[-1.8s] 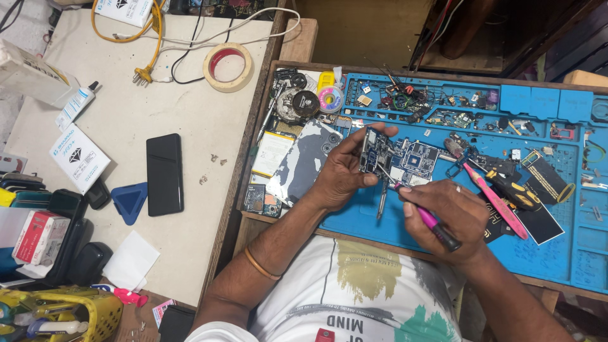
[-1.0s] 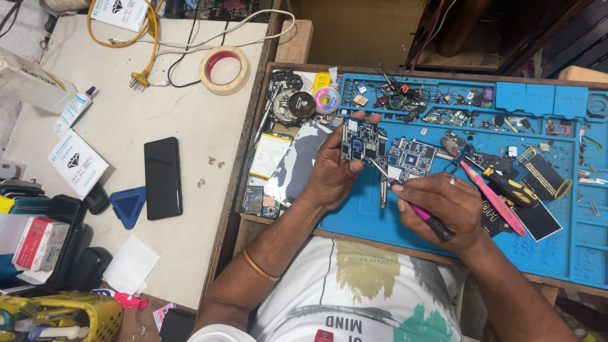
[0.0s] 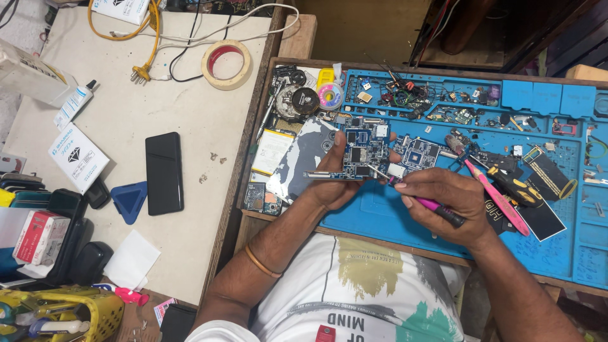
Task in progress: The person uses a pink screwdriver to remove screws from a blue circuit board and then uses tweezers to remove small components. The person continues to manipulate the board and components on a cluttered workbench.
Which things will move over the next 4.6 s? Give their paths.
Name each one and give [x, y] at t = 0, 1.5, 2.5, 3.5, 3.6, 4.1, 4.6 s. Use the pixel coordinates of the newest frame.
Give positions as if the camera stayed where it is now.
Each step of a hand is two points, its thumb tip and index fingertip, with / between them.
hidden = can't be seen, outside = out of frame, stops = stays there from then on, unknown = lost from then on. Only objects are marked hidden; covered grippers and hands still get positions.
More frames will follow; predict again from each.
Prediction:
left hand: [337, 132]/[390, 136] [329, 132]/[379, 128] [332, 134]/[387, 144] [358, 163]/[398, 169] [357, 163]/[398, 170] [349, 152]/[397, 141] [341, 145]/[386, 132]
right hand: [409, 202]/[402, 187] [390, 202]/[388, 191] [427, 179]/[431, 163] [433, 183]/[422, 173] [437, 177]/[427, 169] [424, 185]/[420, 172] [414, 193]/[414, 178]

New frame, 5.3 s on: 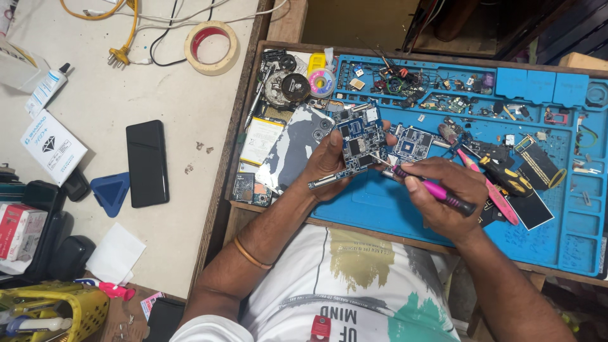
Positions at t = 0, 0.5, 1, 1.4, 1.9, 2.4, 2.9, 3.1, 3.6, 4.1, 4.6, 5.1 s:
left hand: [331, 134]/[383, 125] [345, 149]/[383, 122] [337, 141]/[376, 121] [332, 134]/[382, 128] [325, 129]/[387, 137] [332, 140]/[390, 144] [329, 136]/[385, 134] [332, 139]/[383, 133] [350, 157]/[395, 145] [350, 162]/[393, 146] [327, 137]/[382, 129] [331, 139]/[379, 127]
right hand: [409, 180]/[407, 165] [394, 192]/[398, 178] [385, 197]/[385, 185] [393, 191]/[395, 176] [409, 186]/[410, 170] [403, 186]/[408, 173] [393, 192]/[395, 181] [395, 195]/[397, 185] [423, 186]/[421, 175] [428, 178]/[425, 169] [396, 192]/[399, 182] [398, 196]/[401, 185]

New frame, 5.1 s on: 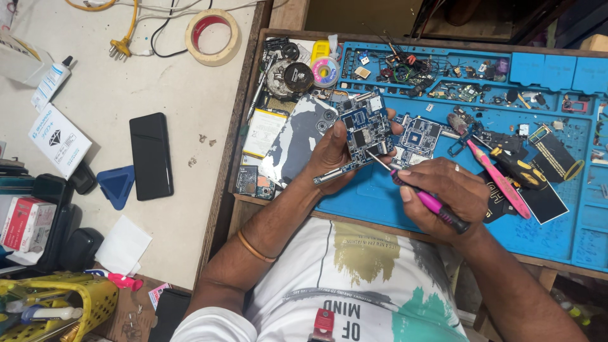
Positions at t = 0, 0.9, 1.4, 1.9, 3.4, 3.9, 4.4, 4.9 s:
left hand: [334, 126]/[385, 113] [350, 136]/[394, 121] [351, 137]/[391, 119] [333, 119]/[389, 121] [332, 126]/[392, 129] [350, 141]/[398, 150] [337, 109]/[394, 111] [354, 123]/[382, 137]
right hand: [404, 186]/[407, 174] [414, 176]/[418, 165] [395, 185]/[397, 176] [403, 176]/[405, 164] [405, 183]/[409, 171] [408, 184]/[412, 170] [442, 144]/[433, 132] [421, 151]/[407, 151]

